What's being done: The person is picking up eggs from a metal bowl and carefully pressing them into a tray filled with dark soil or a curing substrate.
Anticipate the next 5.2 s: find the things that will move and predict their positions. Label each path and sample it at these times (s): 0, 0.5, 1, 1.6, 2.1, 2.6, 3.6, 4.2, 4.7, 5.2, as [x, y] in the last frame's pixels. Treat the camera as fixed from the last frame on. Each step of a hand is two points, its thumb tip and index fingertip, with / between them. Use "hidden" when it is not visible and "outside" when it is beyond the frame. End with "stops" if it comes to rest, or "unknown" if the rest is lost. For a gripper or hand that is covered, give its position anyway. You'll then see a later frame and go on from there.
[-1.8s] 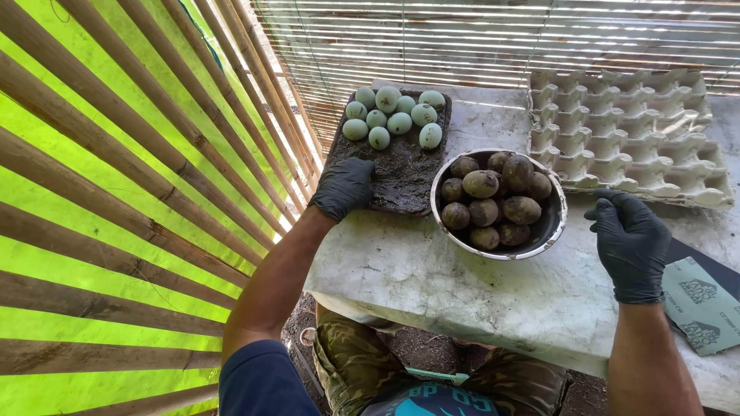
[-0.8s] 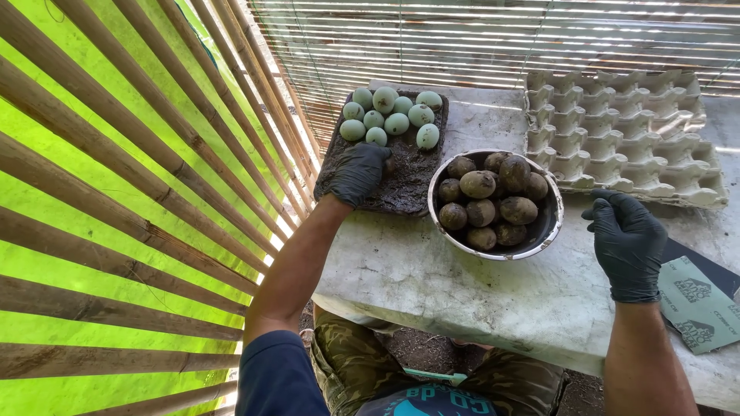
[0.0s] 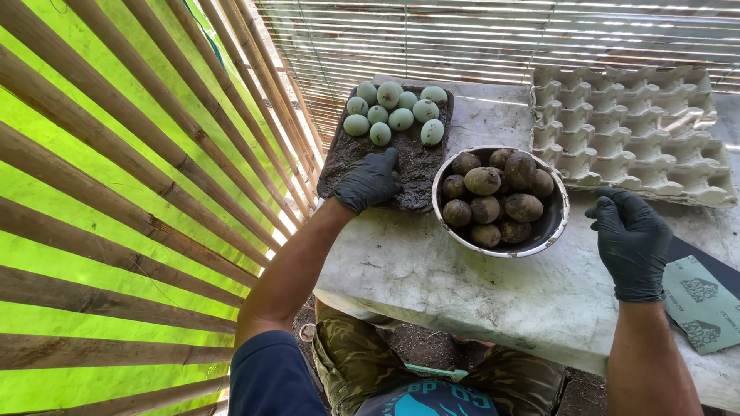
mud-coated egg: [390, 167] [388, 169] [388, 163] [511, 231] [517, 238] stops
duck egg: [380, 134] [380, 134] [380, 134] [380, 134] [380, 134] [380, 134] hidden [381, 175] hidden hidden
left hand: [402, 188]/[394, 165] [394, 183]/[395, 170] [388, 163]/[393, 156] [506, 233]/[525, 228] [514, 239]/[532, 240] [510, 220]/[539, 205] [402, 146]/[399, 135] [377, 167]/[376, 162] [406, 195]/[403, 180] [403, 179]/[402, 169]

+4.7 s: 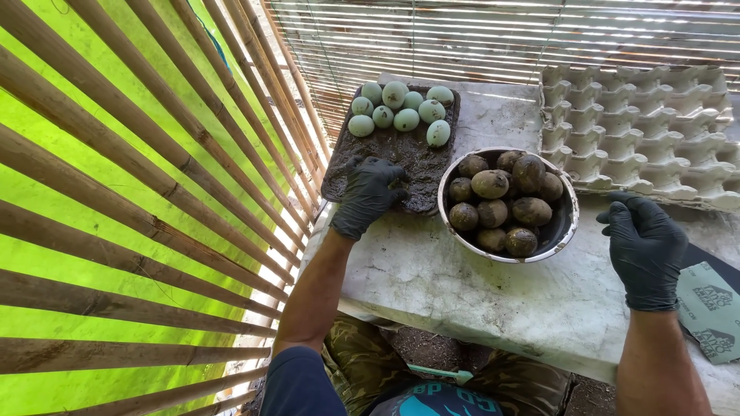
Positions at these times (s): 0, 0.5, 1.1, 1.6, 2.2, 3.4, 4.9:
duck egg: hidden hidden hidden [372, 176] [380, 168] [411, 163] hidden
left hand: [411, 196]/[407, 180] [408, 180]/[407, 170] [376, 175]/[378, 183] [365, 197]/[378, 170] [380, 198]/[385, 172] [401, 169]/[414, 165] [403, 182]/[403, 180]

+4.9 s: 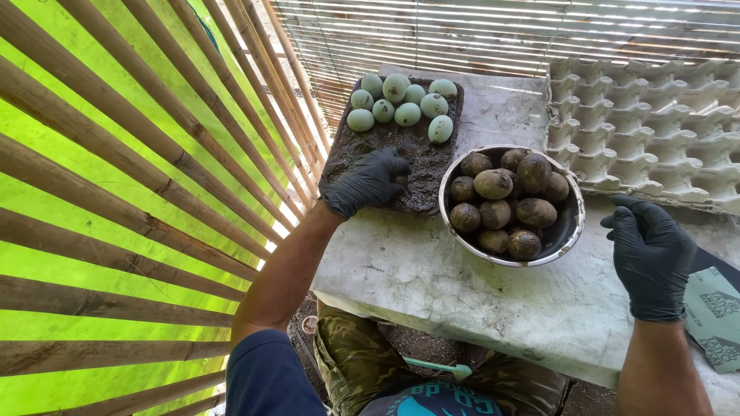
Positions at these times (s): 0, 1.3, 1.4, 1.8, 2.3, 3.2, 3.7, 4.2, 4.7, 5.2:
duck egg: hidden hidden hidden [392, 173] [398, 175] [408, 178] [400, 174] [409, 175] stops
left hand: [404, 182]/[404, 179] [415, 169]/[399, 176] [418, 176]/[396, 175] [380, 169]/[378, 165] [430, 162]/[410, 175] [418, 170]/[395, 177] [382, 140]/[378, 150] [416, 168]/[398, 177] [414, 184]/[399, 178] [409, 176]/[398, 177]

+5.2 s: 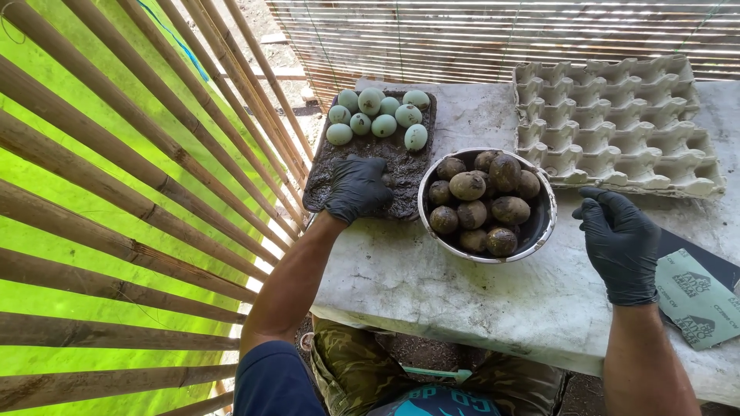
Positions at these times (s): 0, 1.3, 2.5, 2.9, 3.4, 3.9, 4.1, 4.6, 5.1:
duck egg: [385, 180] [545, 222] [531, 228] stops
duck egg: [339, 134] [339, 134] [339, 134] [344, 137] [352, 146] [365, 159] [372, 166] [375, 184] [382, 189]
left hand: [387, 182]/[378, 183] [544, 230]/[537, 223] [379, 122]/[376, 117] [339, 127]/[336, 124] [352, 141]/[357, 131] [367, 152]/[370, 147] [370, 154]/[379, 149] [371, 173]/[370, 167] [386, 184]/[392, 167]
right hand: [589, 199]/[584, 189] [616, 186]/[613, 187] [620, 192]/[617, 185] [617, 193]/[613, 184] stops

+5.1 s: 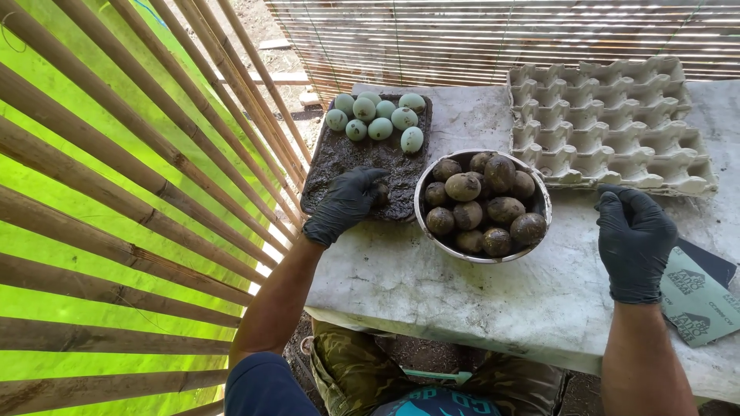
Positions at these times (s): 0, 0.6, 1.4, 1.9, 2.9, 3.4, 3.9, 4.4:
duck egg: [379, 192] [382, 186] [387, 180] [380, 180] [367, 181] [357, 185] [348, 189] [368, 159]
left hand: [383, 187]/[389, 170] [402, 173]/[398, 175] [395, 188]/[380, 181] [375, 178]/[383, 167] [379, 175]/[373, 153] [383, 191]/[380, 179] [350, 193]/[350, 182] [372, 167]/[378, 154]

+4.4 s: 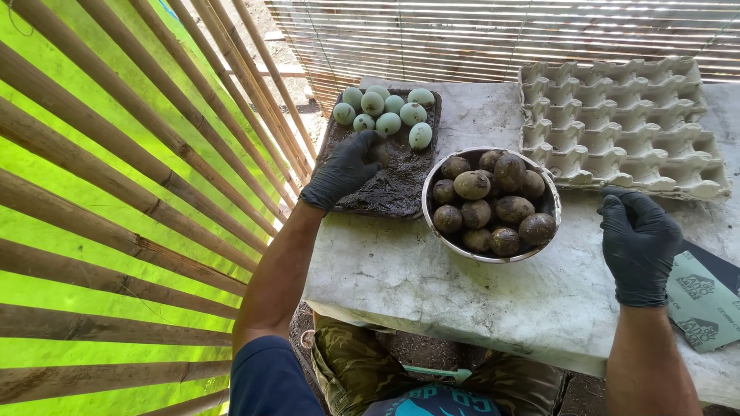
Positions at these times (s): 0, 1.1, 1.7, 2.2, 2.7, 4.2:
duck egg: [377, 154] [382, 184] [391, 185] [387, 186] [459, 146] [481, 155]
left hand: [380, 161]/[386, 148] [384, 169]/[374, 172] [399, 186]/[386, 187] [395, 188]/[382, 186] [464, 160]/[463, 138] [378, 92]/[376, 92]

